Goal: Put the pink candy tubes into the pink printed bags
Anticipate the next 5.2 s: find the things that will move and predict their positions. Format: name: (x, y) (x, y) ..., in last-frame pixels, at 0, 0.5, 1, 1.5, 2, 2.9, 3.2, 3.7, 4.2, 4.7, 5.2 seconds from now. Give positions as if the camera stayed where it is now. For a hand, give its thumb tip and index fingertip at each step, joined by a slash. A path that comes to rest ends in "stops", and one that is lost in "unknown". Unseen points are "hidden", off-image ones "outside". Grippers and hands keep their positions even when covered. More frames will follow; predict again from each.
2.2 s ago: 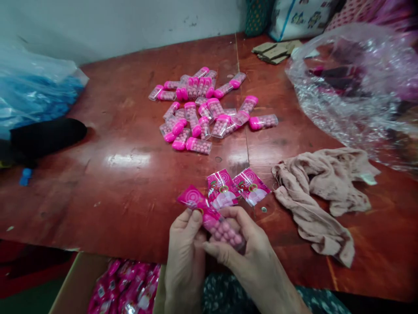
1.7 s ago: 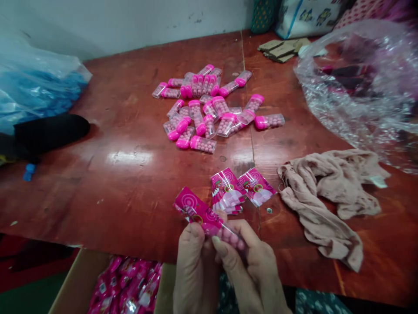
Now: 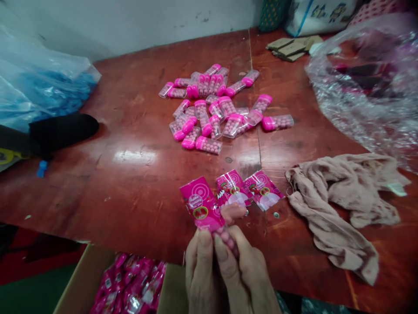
clear candy tube with pink cap: (221, 236) (223, 227) (220, 226) (225, 228) (223, 227) (215, 233) (237, 239) (235, 251) (237, 251) (234, 246) (227, 240)
pink printed bag: (202, 205) (211, 194) (209, 194) (215, 197) (209, 193) (199, 199) (252, 205) (265, 217) (261, 220) (248, 208) (247, 207)
left hand: (203, 232)/(212, 228) (210, 221)/(212, 212) (207, 220)/(213, 212) (210, 216)/(216, 220) (191, 215)/(204, 204) (204, 226)/(214, 220) (245, 257)/(245, 236) (242, 274)/(240, 249) (242, 267)/(245, 246) (236, 248)/(239, 240) (227, 248)/(225, 227)
right hand: (218, 245)/(209, 235) (227, 219)/(217, 228) (223, 221)/(214, 233) (224, 226)/(212, 242) (225, 228)/(216, 236) (232, 249)/(222, 239) (246, 222)/(241, 236) (242, 245)/(240, 233) (230, 243)/(237, 250) (230, 242)/(228, 243) (228, 240)/(226, 236)

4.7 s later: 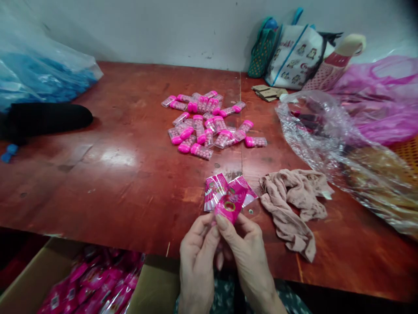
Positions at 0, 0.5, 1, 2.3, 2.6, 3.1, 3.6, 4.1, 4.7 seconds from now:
clear candy tube with pink cap: (218, 229) (212, 226) (228, 232) (223, 219) (236, 232) (291, 203) (285, 212) stops
pink printed bag: (231, 202) (230, 203) (243, 201) (244, 187) (244, 187) (244, 187) (244, 187) (246, 187) (255, 181)
left hand: (221, 223)/(223, 221) (214, 225)/(213, 213) (228, 228)/(230, 219) (222, 215)/(211, 198) (233, 226)/(229, 211) (239, 190)/(234, 183) (238, 186)/(233, 180) (236, 185)/(235, 179) (248, 183)/(239, 166)
right hand: (217, 218)/(214, 224) (215, 219)/(212, 221) (244, 199)/(236, 201) (229, 207)/(218, 207) (236, 232)/(225, 227) (302, 190)/(297, 182) (292, 181)/(292, 183) (294, 173)/(290, 173) (270, 180)/(274, 187)

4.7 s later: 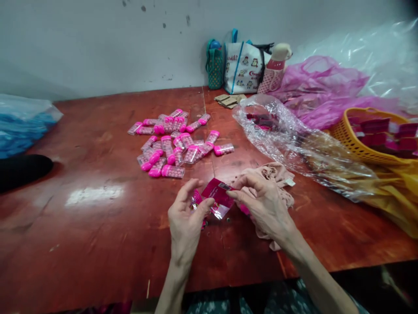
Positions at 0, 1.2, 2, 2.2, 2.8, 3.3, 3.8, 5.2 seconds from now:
clear candy tube with pink cap: (246, 209) (246, 209) (246, 209) (246, 209) (246, 209) (246, 209) (246, 209) (248, 232)
pink printed bag: (217, 194) (205, 226) (212, 233) (209, 231) (209, 226) (204, 234) (191, 232) (200, 225)
left hand: (212, 197)/(202, 182) (202, 222)/(197, 213) (201, 224)/(203, 241) (198, 223)/(200, 241) (195, 226)/(189, 223) (194, 226)/(199, 227) (175, 225)/(183, 225) (186, 219)/(191, 221)
right hand: (231, 189)/(235, 195) (231, 234)/(224, 220) (233, 220)/(226, 236) (230, 228)/(228, 232) (221, 232)/(218, 240) (215, 237)/(211, 247) (222, 243)/(213, 237) (252, 238)/(252, 228)

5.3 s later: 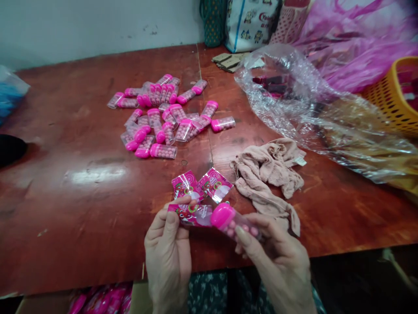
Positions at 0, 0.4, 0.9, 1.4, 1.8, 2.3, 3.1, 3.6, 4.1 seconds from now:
clear candy tube with pink cap: (234, 225) (226, 236) (229, 240) (233, 238) (231, 239) (224, 228) (226, 224) (231, 224) (233, 224)
pink printed bag: (191, 215) (193, 226) (198, 227) (198, 226) (199, 228) (193, 207) (196, 206) (200, 204) (205, 201)
left hand: (175, 210)/(182, 213) (177, 210)/(186, 209) (181, 209)/(191, 208) (195, 226)/(203, 205) (204, 226)/(209, 209) (211, 215)/(188, 187) (203, 212)/(206, 200) (211, 212)/(216, 203) (215, 215)/(222, 212)
right hand: (241, 233)/(241, 225) (228, 235)/(226, 232) (232, 234)/(230, 229) (236, 230)/(233, 226) (234, 229)/(231, 227) (233, 236)/(229, 219) (231, 225)/(229, 216) (235, 230)/(236, 216) (236, 229)/(238, 216)

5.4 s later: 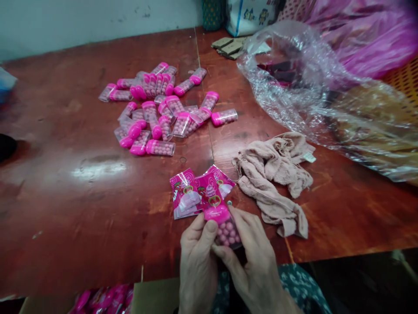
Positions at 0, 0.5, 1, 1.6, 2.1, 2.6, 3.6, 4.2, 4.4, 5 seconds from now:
clear candy tube with pink cap: (223, 227) (218, 233) (228, 241) (225, 235) (224, 240) (232, 234) (220, 250) (228, 244) (225, 249) (236, 250)
pink printed bag: (210, 194) (201, 201) (201, 208) (193, 205) (200, 205) (210, 206) (208, 213) (202, 216) (196, 216) (206, 224)
left hand: (218, 219)/(221, 209) (207, 218)/(211, 208) (208, 220)/(222, 218) (202, 222)/(213, 215) (204, 220)/(218, 217) (215, 225)/(224, 222) (210, 242)/(219, 237) (199, 235)/(204, 225) (200, 237)/(203, 227) (208, 242)/(217, 229)
right hand: (224, 239)/(230, 207) (229, 241)/(218, 222) (242, 236)/(224, 221) (226, 253)/(225, 215) (231, 238)/(230, 264) (238, 230)/(241, 255) (223, 252)/(222, 220) (217, 246)/(225, 223) (213, 251)/(222, 229) (221, 254)/(230, 229)

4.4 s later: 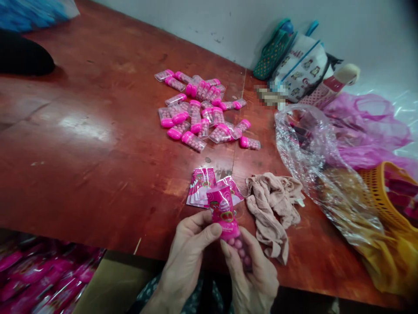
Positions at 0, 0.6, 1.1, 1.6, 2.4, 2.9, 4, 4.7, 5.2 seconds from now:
clear candy tube with pink cap: (236, 244) (246, 247) (242, 244) (240, 244) (235, 237) (225, 237) hidden (221, 242) (210, 277)
pink printed bag: (223, 208) (232, 217) (217, 210) (211, 214) (210, 208) (203, 199) (221, 205) (211, 207) (219, 230)
left hand: (224, 225)/(226, 219) (231, 231)/(241, 223) (225, 224)/(230, 219) (223, 230)/(224, 229) (218, 214)/(219, 227) (207, 203)/(211, 208) (225, 220)/(233, 217) (182, 202)/(218, 208) (215, 206)/(239, 208)
right hand: (227, 242)/(233, 229) (234, 246)/(239, 231) (226, 240)/(230, 244) (224, 243)/(231, 262) (224, 234)/(235, 259) (217, 234)/(219, 234) unknown

